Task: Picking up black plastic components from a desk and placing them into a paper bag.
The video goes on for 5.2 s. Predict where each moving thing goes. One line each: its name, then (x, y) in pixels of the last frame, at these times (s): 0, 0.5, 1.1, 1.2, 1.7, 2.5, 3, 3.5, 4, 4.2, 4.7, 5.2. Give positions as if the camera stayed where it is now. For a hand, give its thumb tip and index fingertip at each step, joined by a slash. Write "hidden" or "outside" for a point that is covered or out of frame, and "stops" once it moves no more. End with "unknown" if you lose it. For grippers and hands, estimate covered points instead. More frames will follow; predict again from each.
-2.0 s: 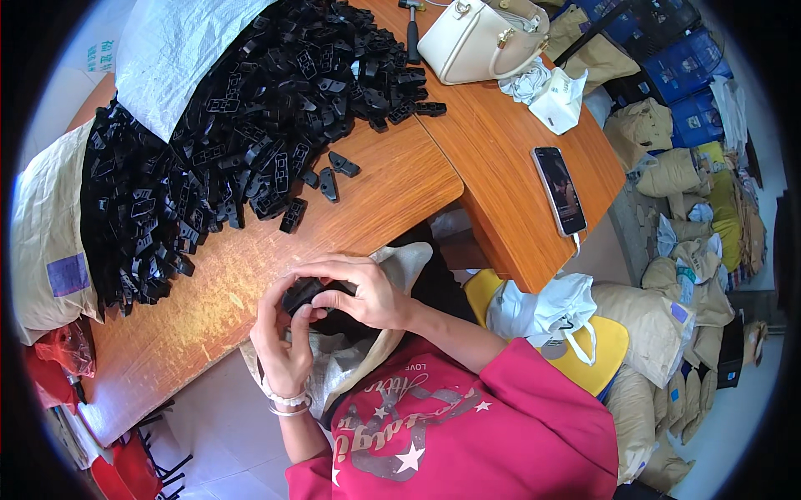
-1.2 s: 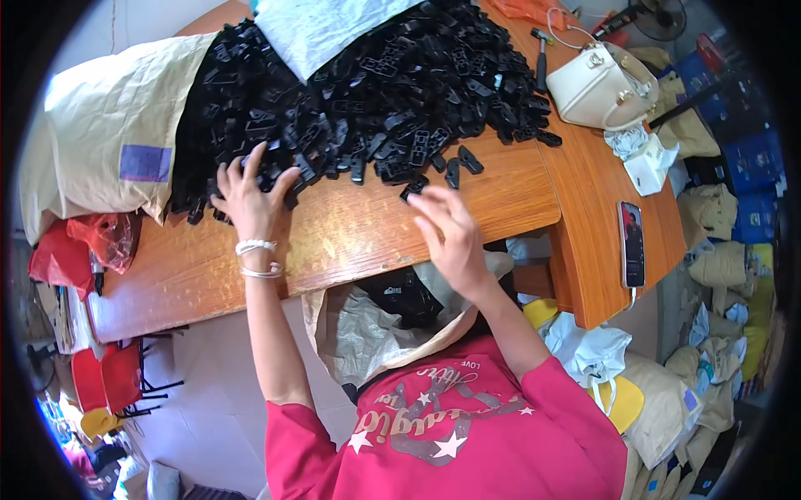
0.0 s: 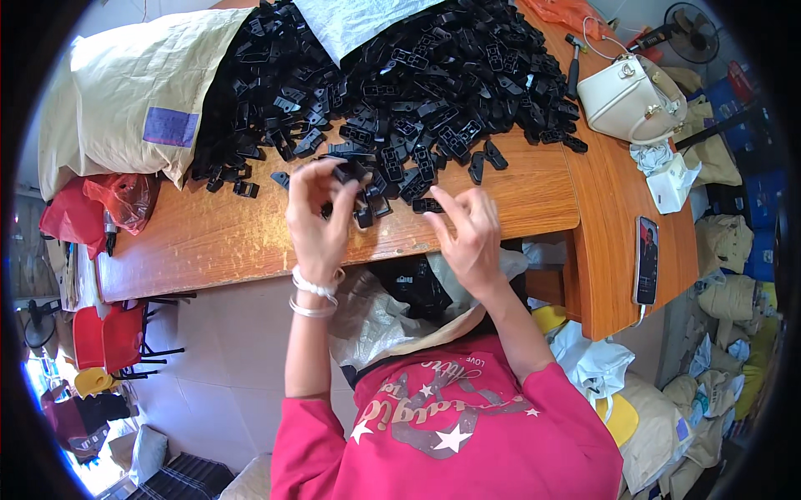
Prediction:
black plastic insert: (427, 205) (424, 238) (416, 263) (412, 263) hidden hidden hidden hidden hidden hidden hidden hidden
black plastic frame: (348, 172) (404, 248) (405, 268) (403, 267) hidden hidden hidden hidden hidden hidden hidden hidden
black plastic frame: (363, 214) (363, 214) (363, 214) (363, 214) (354, 230) (403, 252) hidden hidden hidden hidden hidden hidden
black plastic insert: hidden (413, 188) (413, 188) (413, 188) (419, 209) (416, 242) hidden hidden hidden hidden hidden hidden
black plastic frame: (379, 204) (379, 204) (379, 204) (379, 204) (379, 204) (379, 204) (371, 202) (390, 237) (392, 250) (395, 251) hidden hidden
black plastic insert: hidden hidden hidden hidden (408, 195) (408, 195) (401, 199) (401, 228) (398, 244) (401, 248) hidden hidden
black plastic frame: hidden hidden hidden hidden hidden hidden hidden (387, 187) (387, 187) (387, 187) (394, 205) (393, 241)
black plastic insert: hidden hidden hidden hidden (431, 181) (431, 181) (431, 181) (431, 181) (431, 181) (431, 181) (434, 187) (431, 206)
left hand: (351, 187)/(335, 165) (406, 260)/(404, 235) (417, 276)/(414, 249) (408, 272)/(403, 248) (363, 235)/(354, 230) (408, 268)/(408, 238) (393, 215)/(375, 220) (402, 252)/(393, 225) (404, 263)/(401, 224) (405, 264)/(395, 220) (387, 208)/(381, 189) (411, 255)/(395, 230)
right hand: (430, 220)/(434, 193) (436, 245)/(433, 224) (427, 266)/(423, 241) (425, 263)/(421, 244) (434, 212)/(430, 200) (421, 254)/(417, 230) (410, 208)/(407, 190) (419, 240)/(420, 223) (414, 255)/(410, 241) (414, 255)/(415, 219) (439, 197)/(440, 177) (441, 221)/(448, 205)

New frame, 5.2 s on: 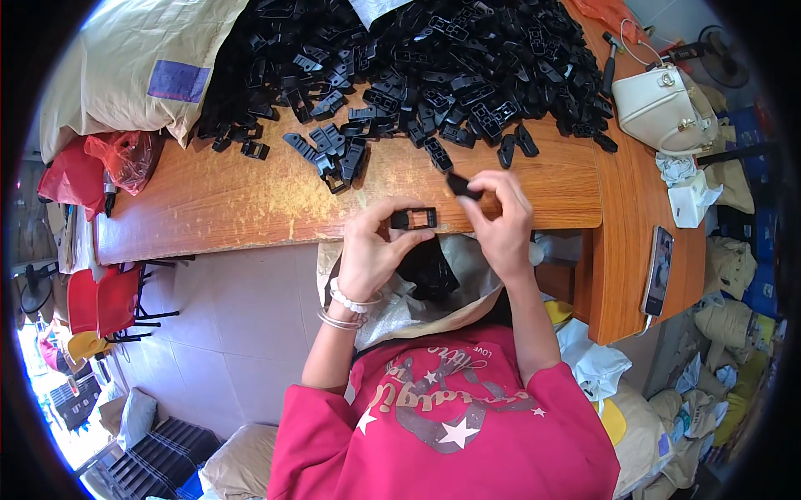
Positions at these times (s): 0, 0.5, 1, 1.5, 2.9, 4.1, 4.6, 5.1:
black plastic frame: (413, 219) (419, 233) (417, 235) (418, 236) hidden hidden hidden hidden
black plastic insert: (463, 187) (431, 233) (427, 233) (422, 232) hidden hidden hidden hidden
black plastic frame: (353, 159) (353, 159) (353, 159) (353, 159) (389, 224) hidden hidden hidden
black plastic insert: (438, 154) (438, 154) (438, 154) (438, 154) (409, 206) hidden hidden hidden
black plastic frame: hidden hidden hidden hidden (360, 179) (360, 179) (381, 198) (406, 214)
black plastic insert: (506, 151) (506, 151) (506, 151) (506, 151) (506, 151) (506, 151) (479, 172) (432, 213)
left hand: (429, 235)/(415, 207) (430, 250)/(430, 221) (429, 250)/(425, 217) (422, 250)/(419, 214) (375, 217)/(373, 193) (366, 204)/(355, 197) (385, 208)/(370, 192) (417, 229)/(409, 202)
right hand: (464, 204)/(474, 188) (441, 243)/(444, 234) (441, 249)/(440, 239) (433, 234)/(435, 214) (407, 227)/(411, 192) (490, 187)/(485, 176) (488, 183)/(491, 167) (450, 222)/(443, 205)

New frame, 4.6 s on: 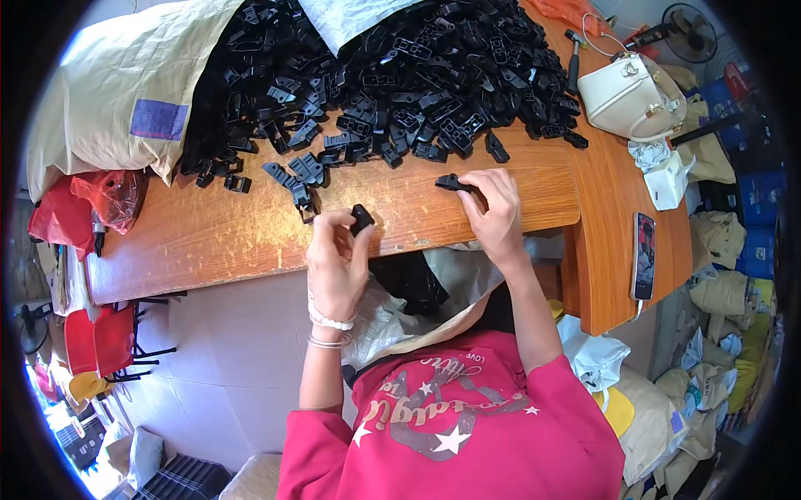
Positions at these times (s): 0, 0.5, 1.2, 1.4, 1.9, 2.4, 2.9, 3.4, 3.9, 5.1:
black plastic frame: (360, 220) (387, 233) (396, 261) hidden hidden hidden hidden hidden hidden hidden
black plastic insert: (453, 184) (411, 229) (405, 258) hidden hidden hidden hidden hidden hidden hidden
black plastic frame: (305, 207) (305, 207) (305, 207) (303, 205) (349, 225) (387, 237) (404, 246) (399, 243) (397, 246) hidden
black plastic insert: hidden (388, 154) (388, 154) (388, 154) (396, 175) (406, 245) (413, 244) (407, 240) (404, 245) hidden
black plastic frame: hidden hidden hidden hidden (296, 191) (296, 191) (296, 191) (296, 191) (296, 191) (337, 211)
black plastic insert: (431, 152) (431, 152) (431, 152) (431, 152) (431, 152) (431, 152) (431, 152) (431, 152) (431, 152) (423, 170)
left hand: (366, 229)/(350, 215) (399, 246)/(388, 221) (377, 237)/(355, 219) (317, 204)/(288, 196) (360, 233)/(349, 202) (392, 253)/(385, 222) (408, 257)/(401, 233) (408, 251)/(400, 242) (405, 253)/(398, 237) (345, 219)/(323, 204)
right hand: (463, 193)/(464, 178) (429, 236)/(420, 221) (412, 249)/(409, 236) (408, 184)/(411, 174) (407, 186)/(413, 167) (416, 229)/(415, 228) (417, 209)/(432, 229) (411, 206)/(431, 227) (408, 215)/(426, 232) (425, 176)/(427, 151)

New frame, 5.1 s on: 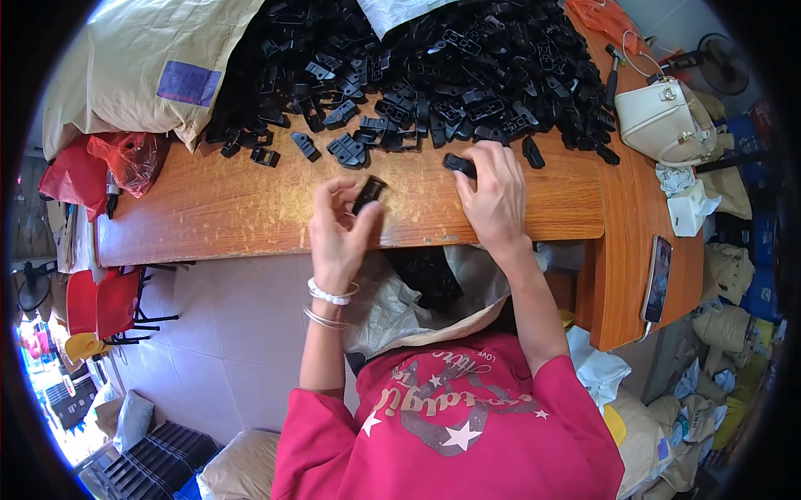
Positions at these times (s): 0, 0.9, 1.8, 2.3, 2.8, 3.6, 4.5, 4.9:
black plastic frame: (368, 195) (415, 223) hidden hidden hidden hidden hidden hidden
black plastic insert: (459, 165) (428, 215) hidden hidden hidden hidden hidden hidden
black plastic frame: (349, 152) (349, 152) (384, 196) (434, 216) (429, 221) hidden hidden hidden
black plastic insert: hidden (492, 140) (493, 145) (453, 214) (440, 215) hidden hidden hidden
black plastic frame: hidden hidden (360, 148) (360, 148) (360, 148) (331, 156) (424, 231) (420, 233)
black plastic insert: (533, 152) (533, 152) (533, 152) (533, 152) (533, 152) (527, 151) (435, 235) (432, 232)
left hand: (375, 204)/(354, 186) (420, 237)/(417, 208) (397, 210)/(380, 181) (440, 232)/(432, 204) (427, 237)/(427, 193) (336, 160)/(335, 167) (413, 236)/(410, 203) (401, 248)/(401, 216)
right hand: (459, 171)/(465, 147) (430, 228)/(431, 196) (488, 159)/(487, 136) (464, 219)/(455, 200) (442, 232)/(450, 193) (521, 157)/(535, 148) (431, 242)/(429, 217) (427, 245)/(423, 221)

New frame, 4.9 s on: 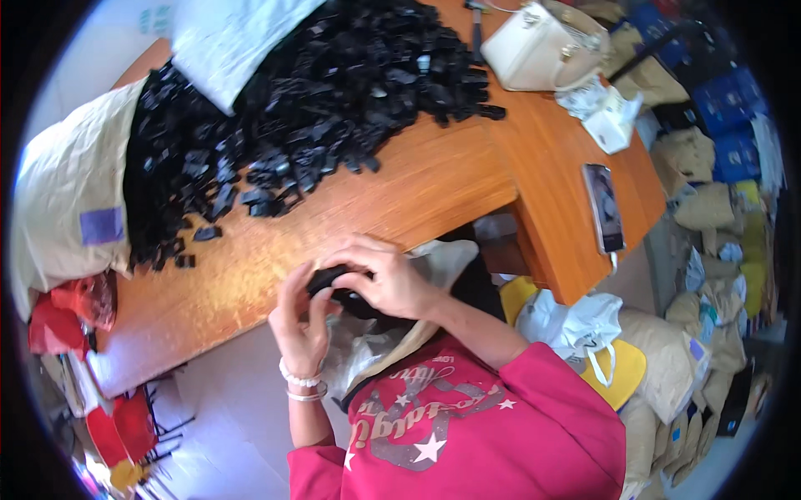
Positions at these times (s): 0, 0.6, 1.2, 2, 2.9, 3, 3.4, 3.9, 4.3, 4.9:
black plastic frame: hidden hidden hidden (279, 263) (314, 260) (311, 260) (347, 265) (351, 267) (362, 274) hidden
black plastic insert: hidden hidden hidden hidden hidden hidden (363, 182) (353, 264) (362, 269) hidden
left hand: (322, 295)/(309, 267) (232, 148)/(221, 128) (266, 132)/(258, 129) (234, 223)/(233, 210) (309, 275)/(292, 248) (313, 278)/(292, 254) (351, 280)/(338, 258) (359, 284)/(353, 259) (363, 292)/(346, 258) (286, 280)/(280, 270)
right hand: (340, 284)/(327, 265) (326, 193)/(314, 126) (311, 228)/(296, 165) (337, 217)/(327, 193) (331, 240)/(322, 240) (343, 188)/(340, 180) (360, 183)/(357, 169) (373, 266)/(358, 254) (370, 275)/(356, 251) (386, 215)/(389, 196)

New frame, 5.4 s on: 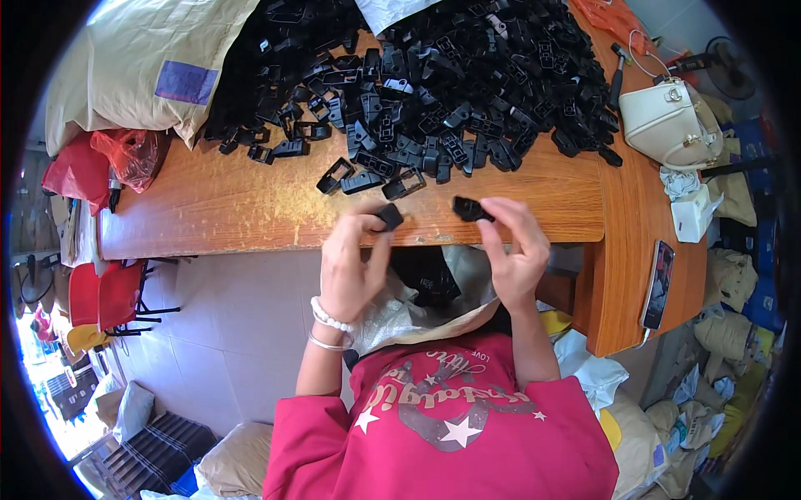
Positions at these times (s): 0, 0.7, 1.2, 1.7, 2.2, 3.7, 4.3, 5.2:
black plastic frame: (388, 217) (433, 256) (433, 246) hidden hidden hidden hidden hidden
black plastic insert: (471, 209) (448, 252) (445, 243) hidden hidden hidden hidden hidden
black plastic frame: (403, 185) (403, 185) (403, 185) (409, 184) (408, 221) hidden hidden hidden
black plastic insert: hidden hidden hidden (463, 150) (422, 218) hidden hidden hidden
black plastic frame: (360, 182) (360, 182) (360, 182) (360, 182) (360, 182) (363, 197) (377, 228) (396, 236)
black plastic insert: hidden hidden hidden hidden hidden (434, 152) (395, 231) (413, 230)
left hand: (388, 234)/(380, 219) (431, 266)/(435, 229) (429, 262)/(431, 228) (408, 199)/(400, 190) (423, 236)/(417, 210) (369, 205)/(370, 176) (393, 227)/(399, 207) (405, 245)/(399, 216)
right hand: (481, 224)/(487, 204) (443, 264)/(440, 227) (450, 257)/(447, 235) (476, 164)/(473, 145) (438, 226)/(435, 212) (429, 170)/(428, 146) (412, 236)/(415, 226) (416, 238)/(416, 211)

